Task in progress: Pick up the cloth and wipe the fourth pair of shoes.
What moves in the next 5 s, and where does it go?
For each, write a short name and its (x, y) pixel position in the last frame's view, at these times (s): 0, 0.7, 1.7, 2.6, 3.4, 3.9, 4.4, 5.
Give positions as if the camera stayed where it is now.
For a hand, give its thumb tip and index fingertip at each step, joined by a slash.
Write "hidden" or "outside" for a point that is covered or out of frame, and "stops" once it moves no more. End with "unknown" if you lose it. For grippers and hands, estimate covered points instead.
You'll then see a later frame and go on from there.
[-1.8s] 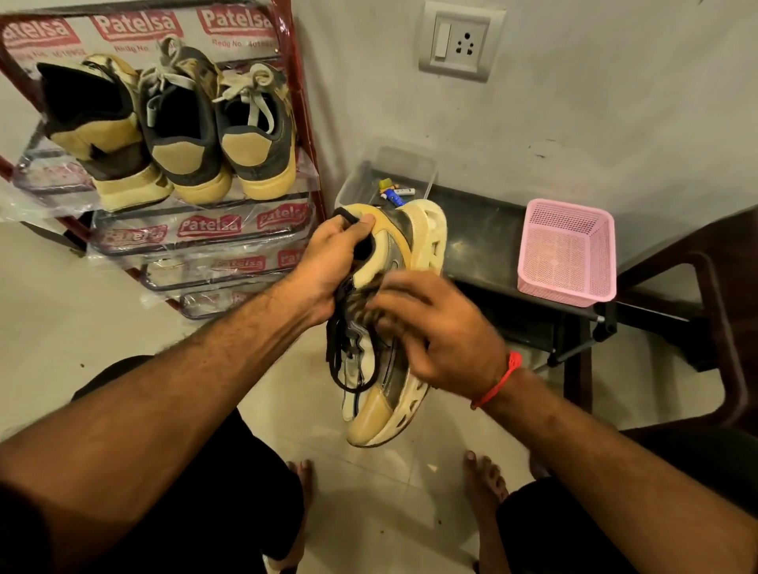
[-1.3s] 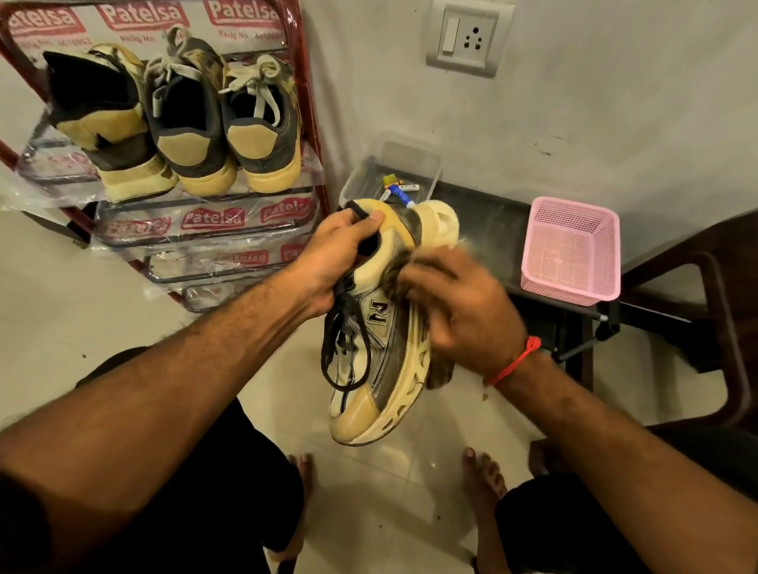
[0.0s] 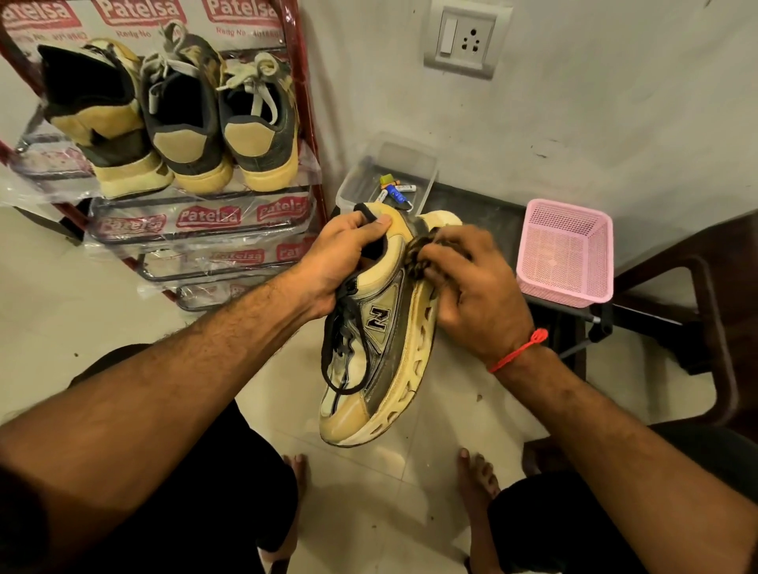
yellow and grey sneaker with black laces: (381, 322) (381, 313) (378, 303) (375, 303) (369, 305) (376, 308) (377, 317) (392, 323)
brown striped cloth: (426, 257) (443, 250) (425, 292) (443, 293) (407, 319) (429, 307) (453, 334) (470, 333)
left hand: (387, 221)/(397, 227) (400, 229)/(408, 224) (402, 236)/(404, 225) (420, 259)/(409, 257) (374, 216)/(379, 215) (376, 216)/(382, 215) (401, 245)/(407, 246) (426, 272)/(407, 292)
right hand: (432, 267)/(425, 250) (444, 254)/(438, 240) (428, 287)/(417, 272) (443, 253)/(444, 236) (399, 287)/(396, 268) (411, 270)/(410, 244) (401, 306)/(402, 274) (425, 284)/(427, 265)

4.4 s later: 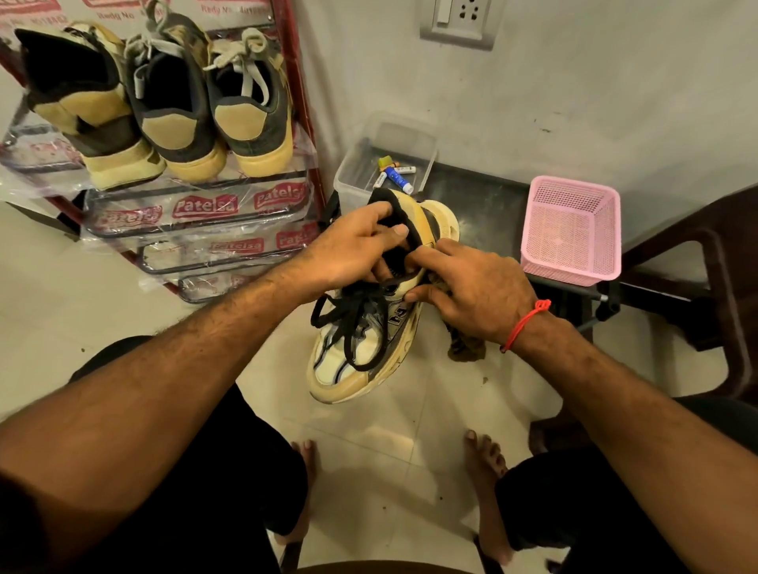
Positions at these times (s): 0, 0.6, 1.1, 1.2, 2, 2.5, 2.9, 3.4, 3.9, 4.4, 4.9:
yellow and grey sneaker with black laces: (379, 302) (394, 308) (378, 309) (380, 309) (377, 299) (375, 301) (371, 300) (369, 301) (368, 301) (375, 303) (380, 297)
brown striped cloth: (457, 317) (475, 315) (458, 228) (407, 254) (387, 283) (435, 246) (392, 289) (397, 281) (384, 300) (389, 281) (414, 270)
left hand: (401, 227)/(408, 228) (428, 254)/(409, 275) (399, 235)/(390, 258) (390, 219)/(389, 244) (387, 219)/(379, 245) (387, 219)/(374, 247) (381, 217)/(365, 244) (380, 219)/(365, 246) stops
right hand: (404, 290)/(404, 257) (427, 266)/(429, 247) (461, 202)/(483, 168) (407, 264)/(427, 202) (399, 292)/(385, 268) (440, 255)/(427, 235) (406, 286)/(389, 269) (394, 295)/(379, 273) (389, 304)/(372, 292) (375, 305)/(373, 287) (414, 261)/(408, 245)

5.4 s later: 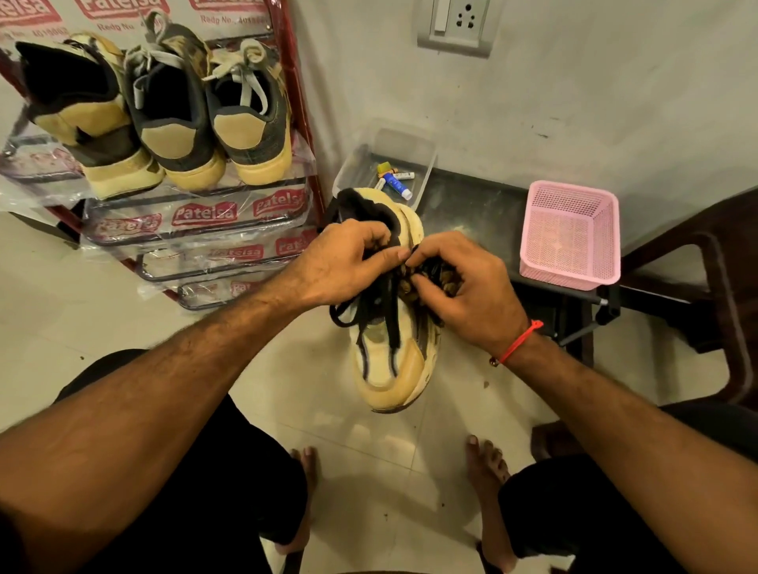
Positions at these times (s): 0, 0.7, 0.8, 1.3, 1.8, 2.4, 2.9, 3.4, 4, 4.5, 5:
yellow and grey sneaker with black laces: (386, 298) (397, 313) (394, 308) (370, 290) (383, 298) (370, 301) (360, 300) (371, 306) (352, 290) (371, 284) (380, 289)
brown striped cloth: (431, 279) (444, 280) (432, 287) (430, 291) (439, 286) (437, 315) (432, 333) (439, 302) (426, 298) (468, 246) (436, 270)
left hand: (405, 248)/(381, 265) (393, 235)/(388, 248) (389, 236)/(383, 249) (378, 219)/(367, 236) (391, 227)/(383, 239) (383, 221)/(371, 235) (355, 210)/(354, 234) (368, 217)/(363, 244) (360, 207)/(353, 232) (374, 220)/(347, 225) (355, 228)/(343, 234)
right hand: (417, 279)/(414, 261) (421, 278)/(420, 261) (416, 284)/(414, 269) (412, 296)/(409, 285) (422, 280)/(419, 269) (406, 312)/(399, 303) (412, 334)/(406, 326) (413, 301)/(409, 295) (412, 308)/(406, 304) (466, 237)/(465, 215) (431, 262)/(429, 249)

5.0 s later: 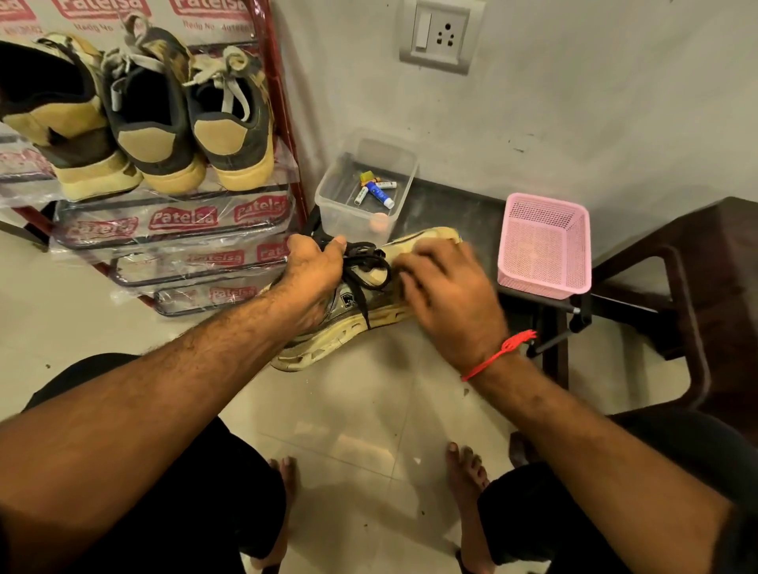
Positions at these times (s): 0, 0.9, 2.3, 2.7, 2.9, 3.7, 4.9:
yellow and grey sneaker with black laces: (361, 296) (398, 266) (385, 297) (386, 297) (384, 287) (374, 294) (432, 289)
brown striped cloth: (415, 278) (479, 248) (450, 248) (457, 242) (390, 306) (461, 253) (490, 244)
left hand: (336, 235)/(325, 241) (408, 261)/(363, 273) (364, 220)/(351, 266) (369, 223)/(354, 266) (349, 207)/(343, 253) (354, 208)/(344, 259) (446, 302)/(443, 268)
right hand: (410, 270)/(408, 258) (477, 222)/(478, 209) (434, 235)/(431, 218) (445, 233)/(443, 219) (366, 305)/(361, 288) (442, 242)/(440, 230) (475, 226)/(471, 215)

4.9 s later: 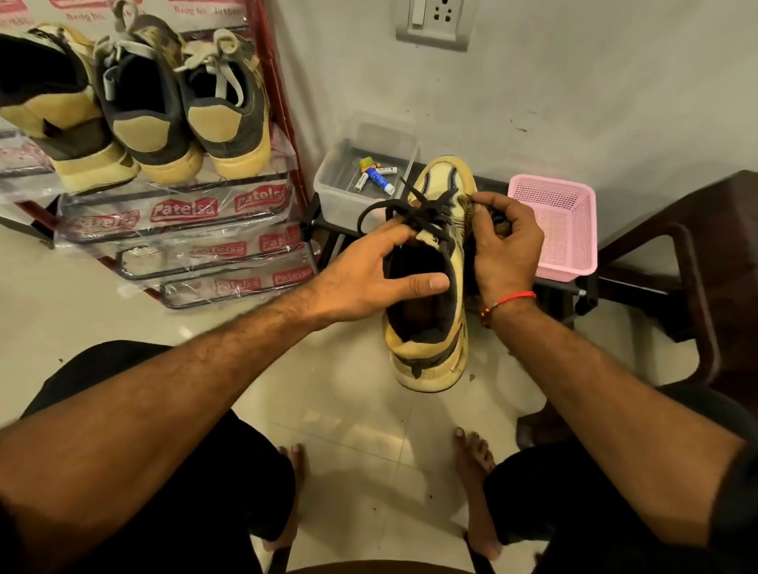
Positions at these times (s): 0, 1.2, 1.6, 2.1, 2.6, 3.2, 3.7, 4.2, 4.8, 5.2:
yellow and grey sneaker with black laces: (431, 272) (407, 240) (403, 231) (393, 241) (378, 242) (398, 241) (380, 243) (374, 235) stops
brown striped cloth: (490, 225) (445, 207) (436, 202) (422, 218) (433, 228) (372, 257) (434, 221) (428, 225) (417, 244) (449, 227)
left hand: (444, 283)/(442, 249) (400, 229)/(408, 199) (398, 193)/(390, 227) (347, 172)/(370, 196) (343, 152)/(351, 206) (351, 155)/(353, 215) (346, 152)/(357, 208) (342, 156)/(365, 193) (343, 150)/(357, 205) (343, 157)/(357, 208)
right hand: (475, 207)/(471, 195) (438, 197)/(439, 170) (415, 206)/(418, 168) (420, 219)/(414, 193) (412, 233)/(402, 217) (385, 246)/(374, 228) (434, 213)/(424, 194) (429, 218)/(424, 194) (394, 243)/(388, 220) (429, 219)/(423, 200)

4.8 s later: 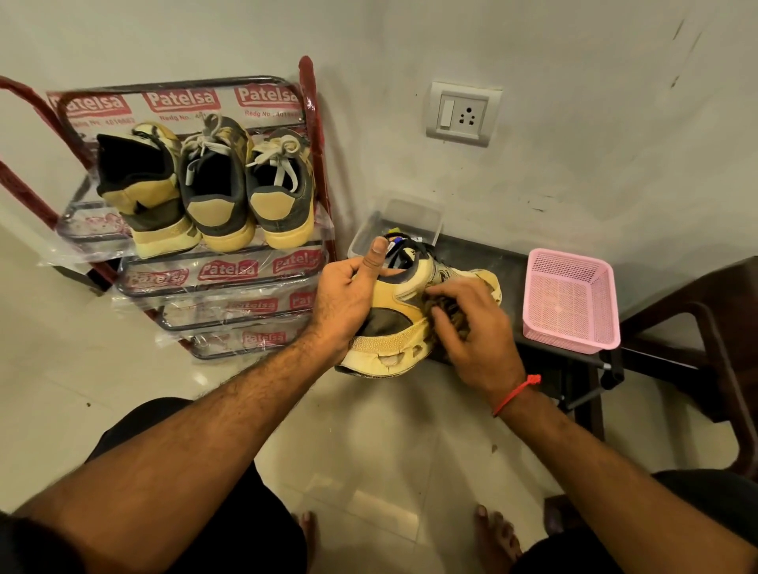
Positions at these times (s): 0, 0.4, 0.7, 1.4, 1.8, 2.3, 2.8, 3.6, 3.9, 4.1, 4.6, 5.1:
yellow and grey sneaker with black laces: (405, 308) (406, 312) (415, 326) (417, 335) (388, 331) (392, 349) (402, 351) (418, 362) (456, 388) (438, 384) (412, 351) (410, 341)
brown striped cloth: (447, 317) (475, 303) (444, 308) (427, 328) (415, 346) (414, 345) (415, 341) (472, 350) (498, 352) (492, 340) (453, 300) (457, 294)
left hand: (386, 237)/(391, 279) (385, 243)/(391, 281) (394, 254)/(414, 289) (398, 253)/(401, 302) (393, 247)/(388, 297) (410, 278)/(408, 312) (415, 280)/(415, 317) (429, 300)/(430, 330) (462, 369)/(430, 383) (463, 336)/(443, 352) (428, 289)/(434, 312) (414, 273)/(427, 291)
right hand: (425, 315)/(420, 295) (457, 295)/(452, 277) (443, 297)/(436, 279) (411, 329)/(403, 306) (396, 348)/(385, 331) (415, 342)/(401, 329) (409, 341)/(397, 327) (437, 332)/(433, 315) (462, 340)/(450, 329) (461, 329)/(451, 311) (444, 326)/(447, 271) (459, 287)/(452, 269)

